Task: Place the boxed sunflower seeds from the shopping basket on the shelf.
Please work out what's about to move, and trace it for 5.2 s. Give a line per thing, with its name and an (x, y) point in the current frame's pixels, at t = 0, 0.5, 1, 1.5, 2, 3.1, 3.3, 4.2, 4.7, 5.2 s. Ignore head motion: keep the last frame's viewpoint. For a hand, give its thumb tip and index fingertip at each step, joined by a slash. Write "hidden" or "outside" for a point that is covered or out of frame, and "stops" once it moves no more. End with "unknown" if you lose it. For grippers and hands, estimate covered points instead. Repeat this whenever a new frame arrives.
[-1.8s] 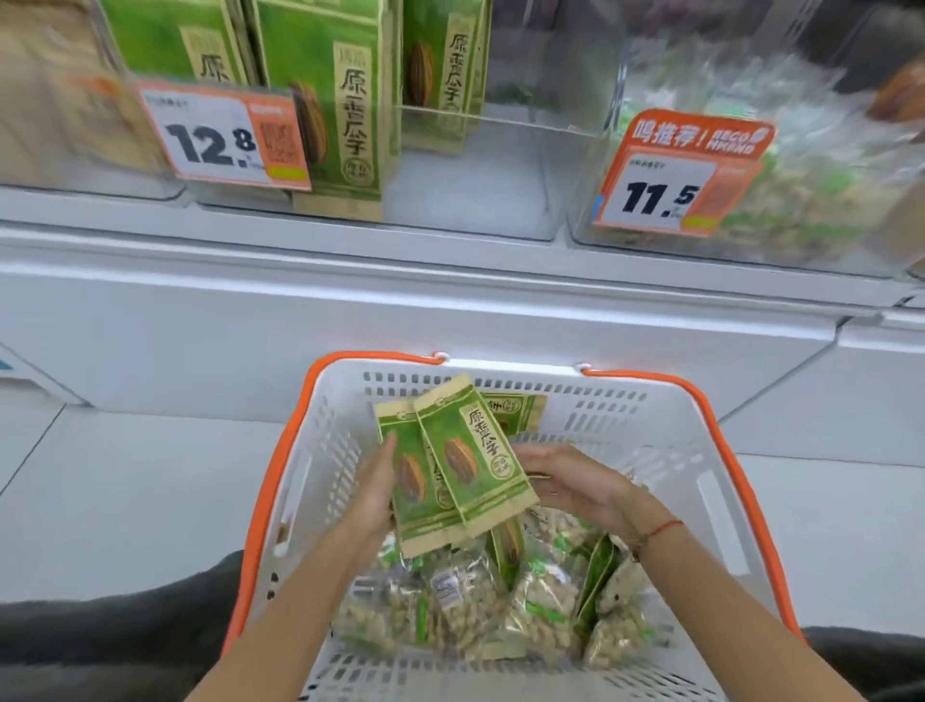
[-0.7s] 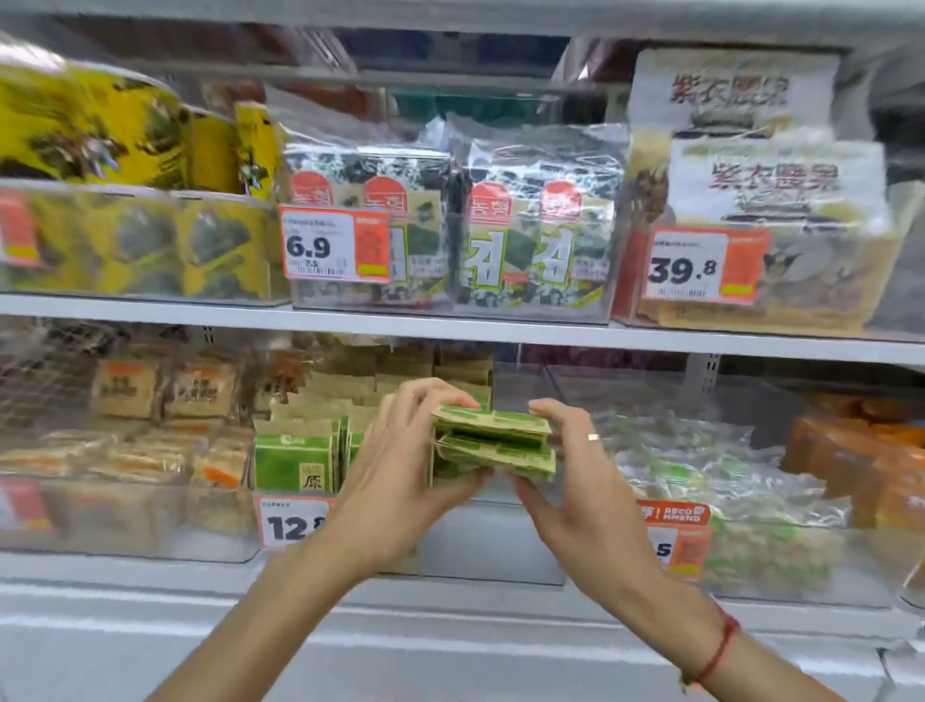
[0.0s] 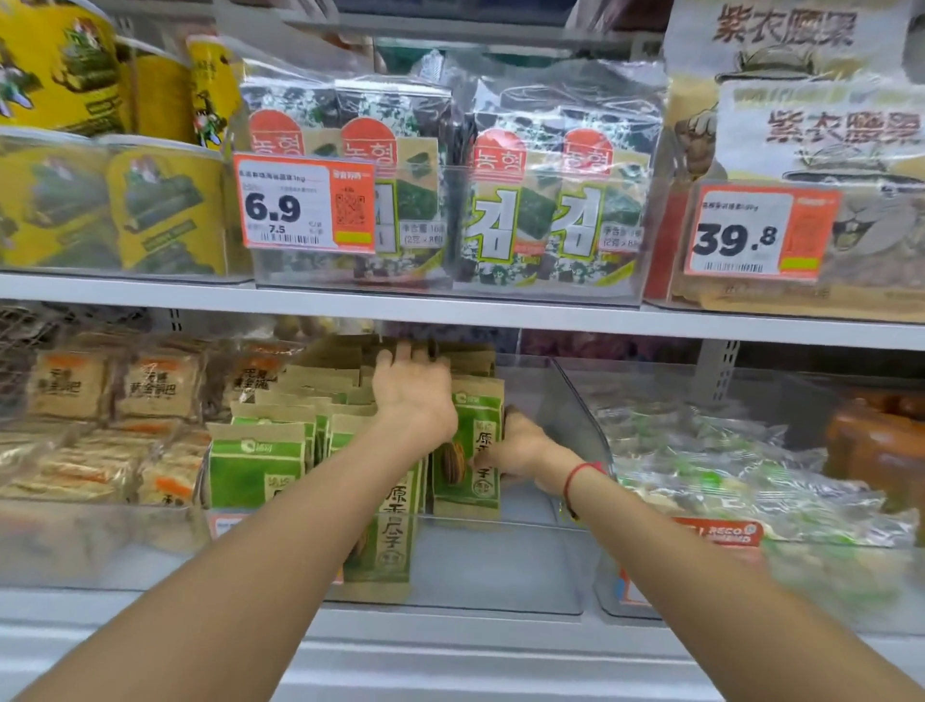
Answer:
pair of green sunflower seed packs: outside outside outside outside outside outside outside outside (549, 680) (482, 443)
left hand: (447, 419)/(441, 359) (443, 410)/(432, 360) (465, 414)/(443, 352) (526, 688)/(531, 637) outside outside outside outside (533, 647)/(518, 577) (480, 431)/(452, 360)
right hand: (465, 465)/(484, 428) (460, 459)/(489, 420) (487, 462)/(511, 417) outside/(587, 687) outside outside outside outside (544, 673)/(531, 599) (476, 451)/(497, 417)

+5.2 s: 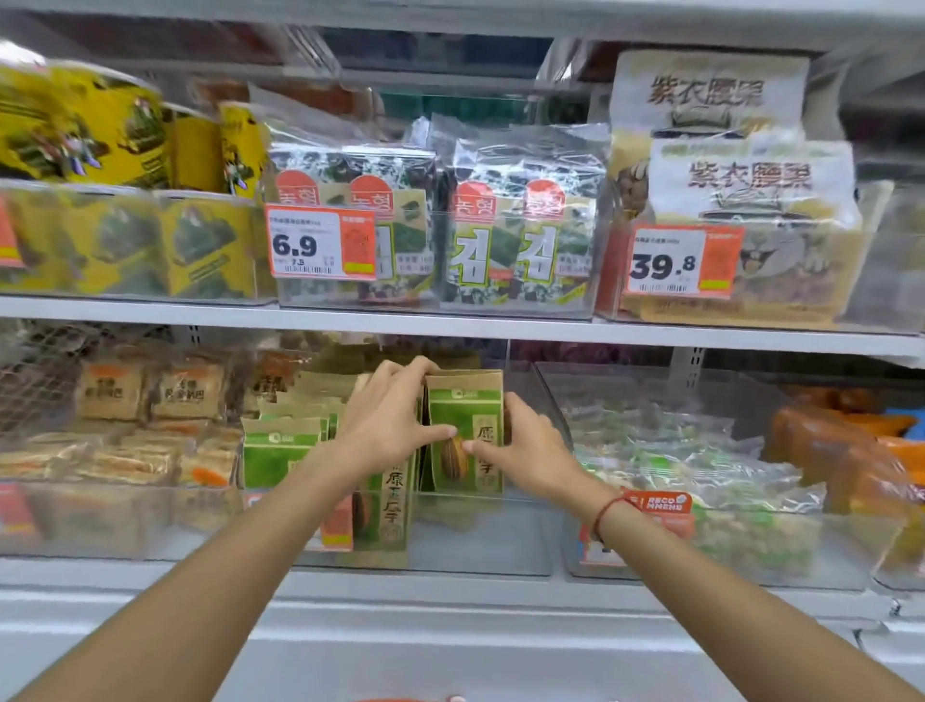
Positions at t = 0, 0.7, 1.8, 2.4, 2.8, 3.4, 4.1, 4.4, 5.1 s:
pair of green sunflower seed packs: (465, 434) (456, 455) (454, 528) stops
left hand: (463, 424)/(441, 366) (436, 434)/(438, 366) (470, 472)/(468, 438) outside outside outside outside outside outside
right hand: (461, 441)/(479, 413) (443, 469)/(471, 430) (492, 507)/(483, 466) outside outside outside outside outside outside

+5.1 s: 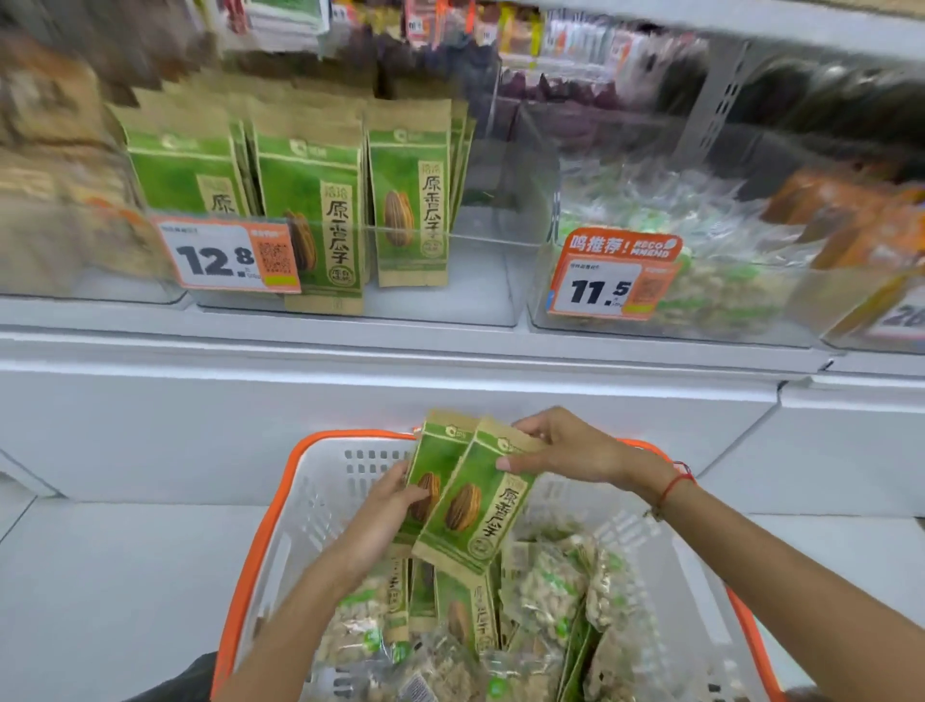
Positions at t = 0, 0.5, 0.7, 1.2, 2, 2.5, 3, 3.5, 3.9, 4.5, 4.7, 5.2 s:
pair of green sunflower seed packs: (465, 495) (460, 379) (443, 278) (426, 143) (408, 230) stops
pair of green sunflower seed packs: (467, 611) (467, 611) (467, 611) (467, 611) (467, 611) (467, 611) (449, 574) (464, 566) (459, 577) (476, 570) (484, 559) (443, 70)
left hand: (429, 482)/(443, 463) (444, 350)/(454, 338) (428, 254)/(433, 227) (428, 146)/(385, 69) (398, 195)/(377, 101) (369, 538)/(383, 507) (401, 562)/(407, 554) (413, 528)/(408, 516) (448, 556)/(459, 565) (459, 572)/(422, 523) (480, 551)/(460, 494) (446, 239)/(406, 159)
right hand: (495, 462)/(507, 463) (461, 311)/(489, 248) (439, 264)/(473, 177) (433, 159)/(469, 86) (453, 218)/(473, 156) (476, 549)/(466, 529) (454, 602)/(457, 585) (487, 553)/(490, 559) (466, 562)/(466, 566) (487, 572)/(487, 541) (490, 530)/(492, 510) (455, 276)/(466, 187)

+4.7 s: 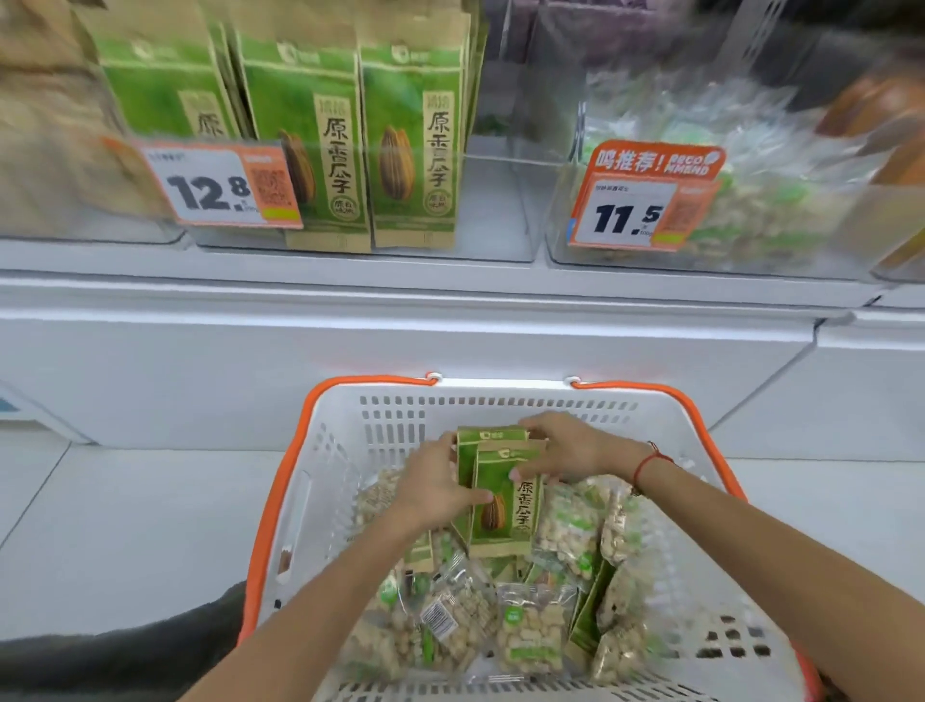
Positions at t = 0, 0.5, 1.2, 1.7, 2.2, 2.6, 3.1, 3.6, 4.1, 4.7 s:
pair of green sunflower seed packs: (502, 492) (469, 126) (428, 49) (429, 69) (427, 124) (420, 161) (418, 166) (417, 154) (420, 155) (412, 150)
left hand: (496, 492)/(475, 438) (456, 142)/(407, 46) (414, 77)/outside outside outside (424, 89)/(421, 64) (396, 121)/(422, 58) (414, 74)/outside (400, 20)/(417, 1) outside/(416, 12)
right hand: (506, 472)/(508, 453) (467, 192)/(479, 85) (436, 131)/(464, 55) (436, 95)/(466, 45) (445, 91)/(497, 32) (431, 133)/(452, 78) (445, 117)/(457, 80) (437, 125)/(455, 69) (443, 116)/(450, 109) (441, 98)/(453, 99)

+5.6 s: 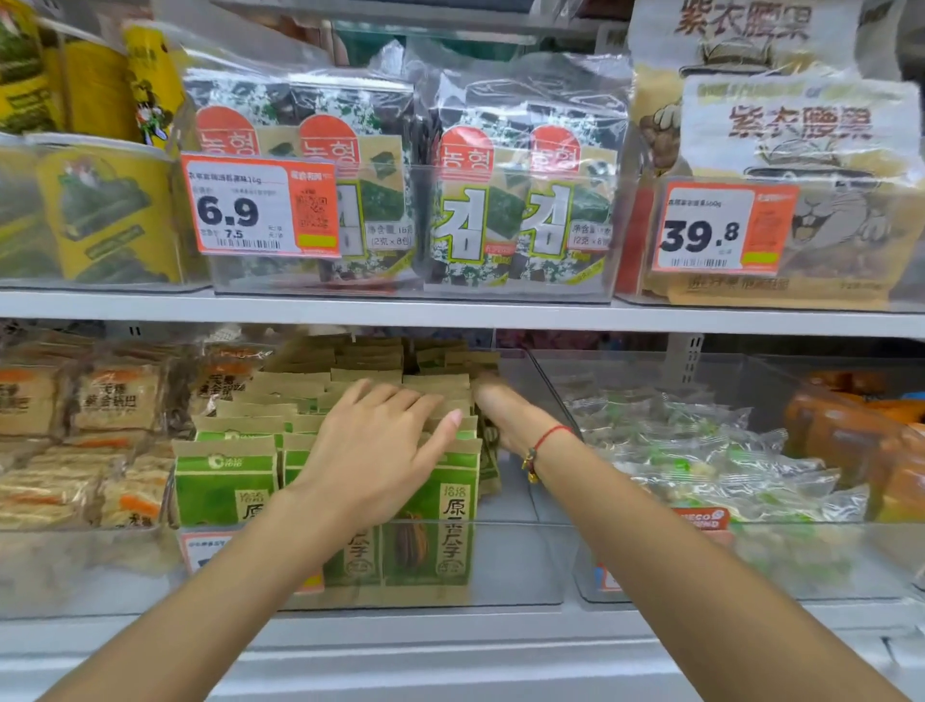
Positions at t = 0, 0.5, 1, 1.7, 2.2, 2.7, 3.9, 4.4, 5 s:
left hand: (458, 410)/(451, 390) (465, 407)/(448, 392) (463, 411)/(445, 390) (436, 383)/(431, 382) (439, 384)/(446, 381) (433, 358)/(449, 361) (433, 364)/(456, 360) (436, 361)/(447, 361) (423, 382)/(443, 370)
right hand: (462, 386)/(446, 397) (489, 399)/(469, 412) (489, 406)/(461, 424) (489, 388)/(483, 368) (471, 383)/(468, 389) (474, 384)/(480, 388) (506, 348)/(476, 376) (468, 376)/(439, 412) (489, 401)/(477, 408)

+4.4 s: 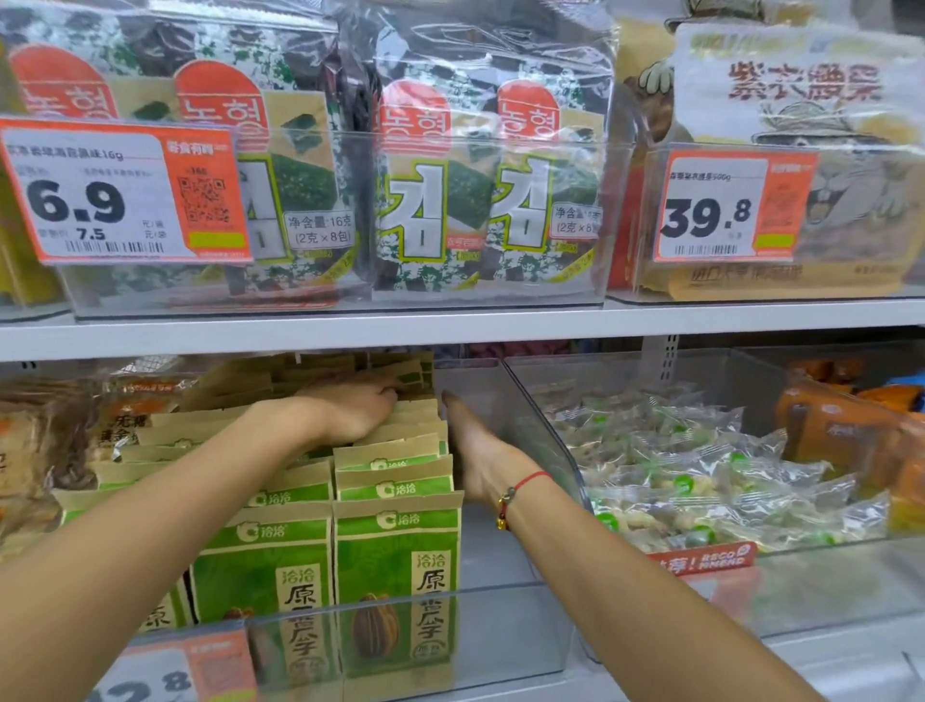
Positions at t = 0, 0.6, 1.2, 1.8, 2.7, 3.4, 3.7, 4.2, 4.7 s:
left hand: (397, 380)/(411, 378) (378, 415)/(403, 395) outside outside outside outside outside outside (621, 698)/(535, 502)
right hand: (436, 394)/(404, 440) (463, 431)/(449, 437) outside outside outside outside outside outside (616, 634)/(569, 513)

